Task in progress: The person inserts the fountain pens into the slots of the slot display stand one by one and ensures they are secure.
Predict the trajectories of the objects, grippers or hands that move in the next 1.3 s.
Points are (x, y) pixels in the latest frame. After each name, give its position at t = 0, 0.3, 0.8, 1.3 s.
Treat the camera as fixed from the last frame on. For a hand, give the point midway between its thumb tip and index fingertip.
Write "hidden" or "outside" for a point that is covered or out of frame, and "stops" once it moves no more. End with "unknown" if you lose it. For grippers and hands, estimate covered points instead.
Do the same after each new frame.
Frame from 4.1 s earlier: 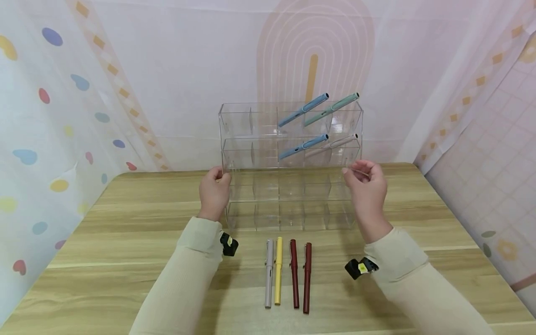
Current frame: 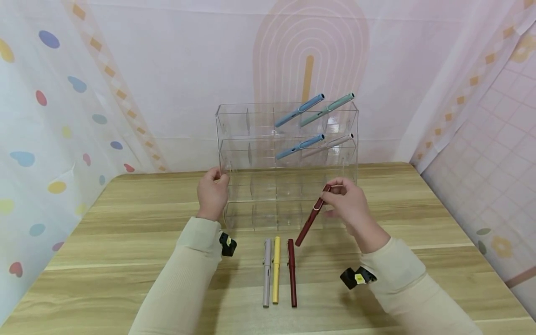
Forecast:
dark red fountain pen: (313, 216) (313, 196) (315, 175) (318, 170)
right hand: (311, 189) (316, 175) (324, 162) (325, 162)

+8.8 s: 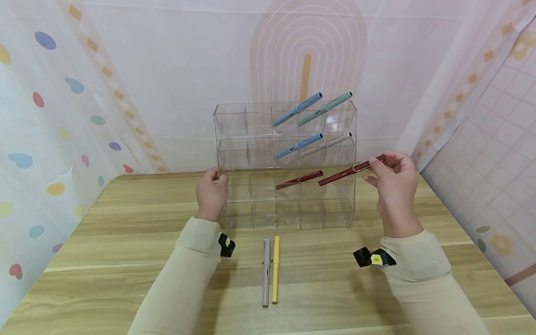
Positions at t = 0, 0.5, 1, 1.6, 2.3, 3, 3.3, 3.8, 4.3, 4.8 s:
dark red fountain pen: (353, 170) (346, 171) (332, 177) (328, 178) stops
right hand: (362, 157) (353, 162) (338, 169) (331, 171) (329, 172) (332, 191) (315, 205) (284, 224) (270, 234) (263, 241)

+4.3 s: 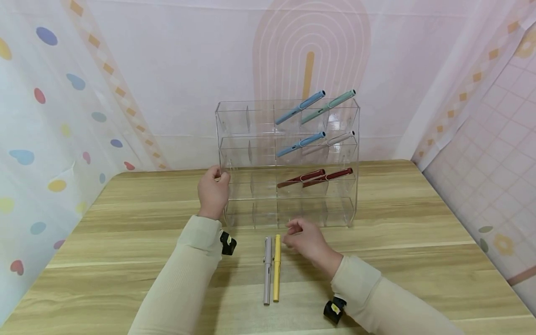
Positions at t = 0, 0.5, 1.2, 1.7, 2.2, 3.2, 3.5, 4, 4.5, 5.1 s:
yellow fountain pen: (277, 268) (277, 268) (277, 268) (284, 266) (289, 266) (291, 233) (297, 216) (307, 199) (310, 197) (305, 203)
right hand: (271, 232) (264, 240) (261, 241) (264, 241) (266, 240) (284, 205) (297, 194) (313, 184) (316, 185) (308, 194)

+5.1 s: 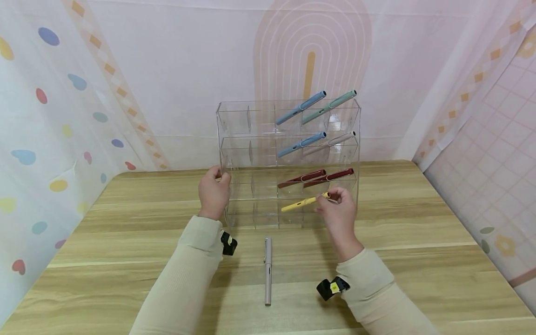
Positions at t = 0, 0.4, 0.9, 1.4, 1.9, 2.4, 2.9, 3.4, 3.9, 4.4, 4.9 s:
right hand: (309, 194) (304, 198) (302, 200) (303, 202) (304, 204) (308, 216) (287, 233) (266, 237) (261, 241) (254, 241) (251, 245)

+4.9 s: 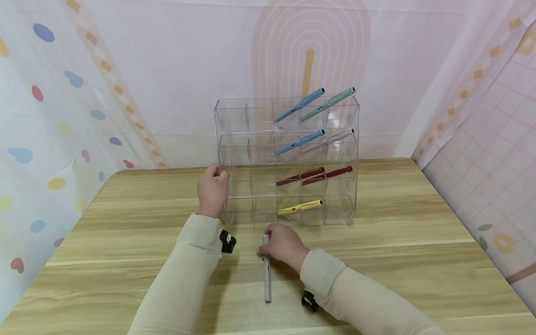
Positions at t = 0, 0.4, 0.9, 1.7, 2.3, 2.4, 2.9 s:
light gray fountain pen: (267, 269) (272, 269) (278, 268) (281, 250) (300, 226) (306, 220) (331, 206)
right hand: (250, 243) (252, 244) (254, 242) (266, 219) (297, 197) (305, 193) (334, 182)

